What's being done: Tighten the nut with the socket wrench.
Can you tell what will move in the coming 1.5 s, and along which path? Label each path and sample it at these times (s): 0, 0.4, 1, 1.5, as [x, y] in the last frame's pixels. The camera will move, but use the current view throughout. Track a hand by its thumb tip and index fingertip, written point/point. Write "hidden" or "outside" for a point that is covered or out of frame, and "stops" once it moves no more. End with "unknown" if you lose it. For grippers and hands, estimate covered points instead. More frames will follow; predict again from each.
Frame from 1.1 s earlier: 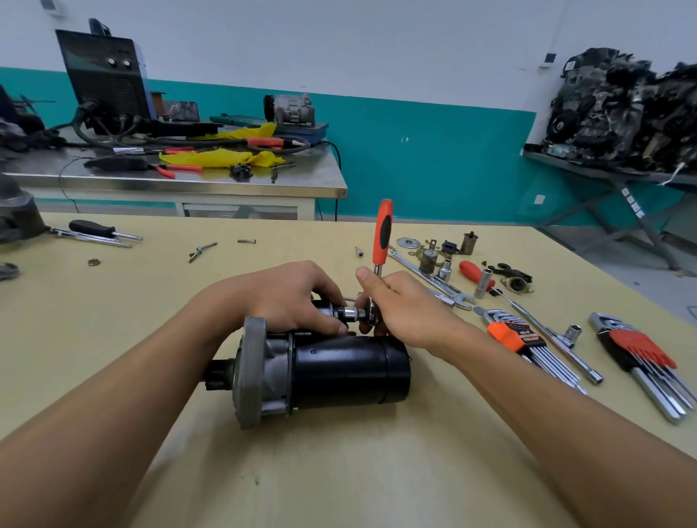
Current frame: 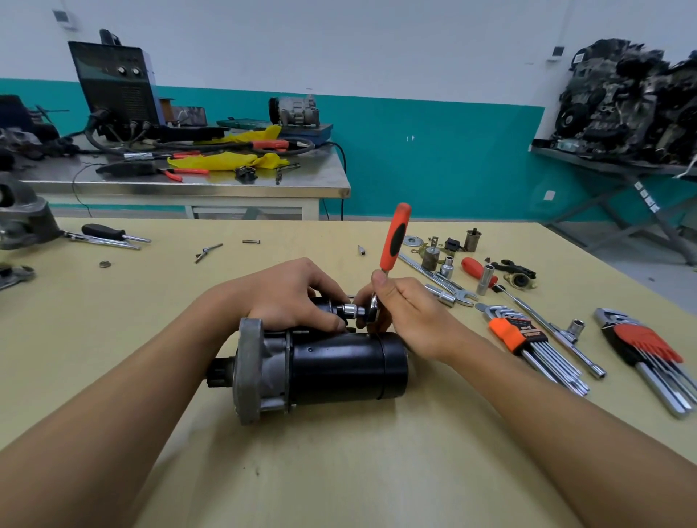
socket wrench with red and black handle: [389, 260] [378, 255] [376, 253] [456, 269]
left hand: [343, 320]/[354, 307] [343, 319]/[350, 309] [344, 318]/[346, 305] [256, 252]/[264, 242]
right hand: [371, 270]/[352, 309] [376, 265]/[352, 302] [364, 275]/[351, 297] [469, 288]/[491, 314]

